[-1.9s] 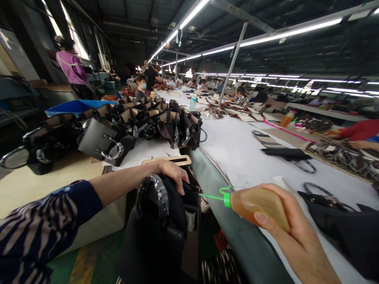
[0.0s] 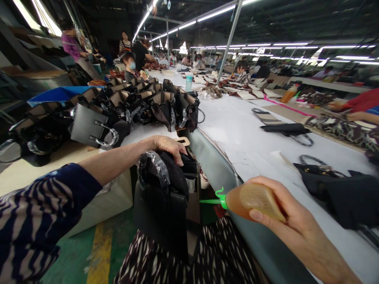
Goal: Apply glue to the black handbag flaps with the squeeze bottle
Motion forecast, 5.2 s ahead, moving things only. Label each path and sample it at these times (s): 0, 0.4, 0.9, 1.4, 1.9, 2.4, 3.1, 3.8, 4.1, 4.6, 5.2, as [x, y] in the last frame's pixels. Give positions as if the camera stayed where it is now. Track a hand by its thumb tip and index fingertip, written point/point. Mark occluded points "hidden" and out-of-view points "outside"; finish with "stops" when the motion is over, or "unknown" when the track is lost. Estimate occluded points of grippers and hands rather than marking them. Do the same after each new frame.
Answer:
black handbag with plastic-wrapped handles: [166, 204] [167, 201] [169, 197] [172, 191] [194, 173] [252, 166] [260, 177] [256, 185] [255, 187] [254, 189] [253, 190]
glue squeeze bottle with green nozzle: [251, 203] [250, 210] [249, 217] [251, 219] [276, 215] [338, 215] [335, 209] [328, 211] [326, 213] [329, 218] [322, 224]
left hand: [181, 167]/[185, 169] [181, 166]/[186, 167] [183, 165]/[188, 167] [184, 161]/[189, 162] [210, 156]/[212, 158] [275, 154]/[272, 156] [279, 168]/[276, 168] [269, 177]/[274, 183] [266, 179]/[274, 185] [258, 183]/[269, 189] [255, 186]/[267, 191]
right hand: [252, 207]/[252, 185] [251, 216]/[250, 192] [250, 223]/[249, 200] [251, 223]/[250, 201] [283, 218]/[283, 201] [352, 216]/[344, 208] [342, 210]/[350, 205] [334, 211]/[338, 206] [330, 213]/[335, 207] [335, 217]/[336, 213] [329, 222]/[329, 217]

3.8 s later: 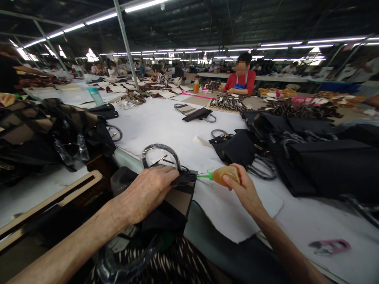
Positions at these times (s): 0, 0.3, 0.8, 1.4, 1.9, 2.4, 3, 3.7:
black handbag with plastic-wrapped handles: [160, 201] [160, 204] [160, 207] [159, 208] [158, 210] [158, 210] [161, 210] [162, 208]
glue squeeze bottle with green nozzle: [225, 176] [225, 179] [226, 182] [225, 191] [223, 198] [222, 210] [225, 228] [233, 241]
left hand: [170, 183]/[178, 184] [168, 187]/[178, 187] [163, 197]/[176, 193] [160, 203]/[174, 198] [158, 207]/[173, 200] [159, 207]/[173, 199] [161, 206]/[171, 197] [165, 206]/[168, 194]
right hand: [226, 175]/[229, 167] [225, 178]/[228, 170] [227, 181]/[229, 174] [226, 188]/[227, 180] [225, 195]/[225, 187] [223, 207]/[224, 195] [226, 225]/[226, 210] [236, 234]/[232, 230]

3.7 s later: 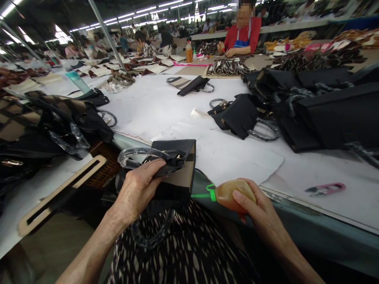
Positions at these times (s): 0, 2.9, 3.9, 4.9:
black handbag with plastic-wrapped handles: [163, 177] [196, 160] [204, 154] hidden
glue squeeze bottle with green nozzle: [233, 195] [246, 72] [278, 78] [261, 96]
left hand: [165, 174]/[168, 164] [210, 186]/[203, 191] [188, 134]/[198, 139] unknown
right hand: [235, 189]/[233, 187] [261, 67]/[233, 77] [276, 79]/[253, 84] [277, 82]/[246, 94]

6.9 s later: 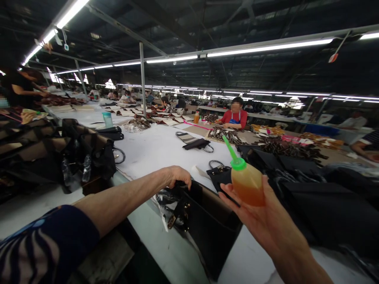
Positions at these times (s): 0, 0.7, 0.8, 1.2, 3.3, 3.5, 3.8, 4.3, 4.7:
black handbag with plastic-wrapped handles: hidden [207, 224] [210, 225] [213, 227] hidden hidden hidden outside outside
glue squeeze bottle with green nozzle: [248, 184] [246, 183] [249, 183] [250, 184] [181, 251] [177, 252] [173, 253] [175, 257] [179, 271]
right hand: [258, 176]/[237, 173] [254, 175]/[237, 173] [258, 175]/[239, 173] [260, 174]/[240, 174] [177, 261]/[189, 222] [173, 262]/[186, 223] [170, 268]/[180, 229] [170, 270]/[179, 229] [177, 278]/[182, 240]

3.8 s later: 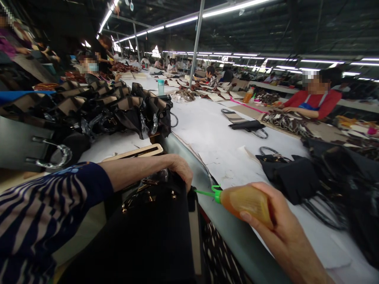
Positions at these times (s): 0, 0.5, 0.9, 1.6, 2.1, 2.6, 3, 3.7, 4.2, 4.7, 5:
black handbag with plastic-wrapped handles: hidden [149, 233] [151, 232] [159, 225] [164, 219] [172, 212] [187, 187] [228, 153] [224, 164] [219, 178] [215, 187]
glue squeeze bottle with green nozzle: [245, 203] [245, 206] [248, 217] [251, 235] [252, 244] [254, 249] [265, 231] [295, 207] [294, 206] [286, 212] [286, 213]
right hand: [244, 211]/[250, 189] [244, 212]/[247, 190] [248, 220]/[249, 198] [251, 239]/[251, 215] [250, 247]/[249, 221] [254, 253]/[253, 226] [270, 226]/[269, 214] [302, 204]/[293, 201] [300, 204]/[300, 202] [290, 210]/[292, 204] [291, 212]/[291, 207]

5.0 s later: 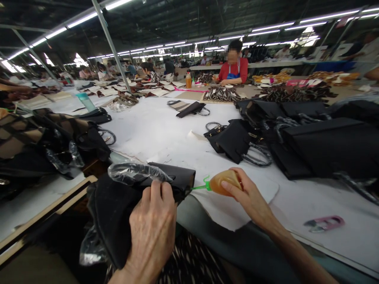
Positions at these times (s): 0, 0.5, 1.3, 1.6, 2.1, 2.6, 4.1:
black handbag with plastic-wrapped handles: [139, 207] [138, 212] [140, 212] [139, 211] [140, 210] [138, 211] [120, 187]
glue squeeze bottle with green nozzle: [224, 183] [224, 186] [223, 191] [222, 195] [218, 200] [219, 209] [220, 46]
left hand: [165, 200]/[167, 198] [162, 211]/[163, 206] [158, 213]/[158, 207] [155, 214]/[157, 208] [154, 214]/[155, 206] [153, 212]/[155, 208] [115, 178]/[107, 187]
right hand: [225, 181]/[227, 173] [225, 182]/[227, 178] [225, 186]/[225, 188] [223, 190]/[221, 192] [219, 194]/[217, 197] [220, 202]/[216, 206] [234, 21]/[214, 40]

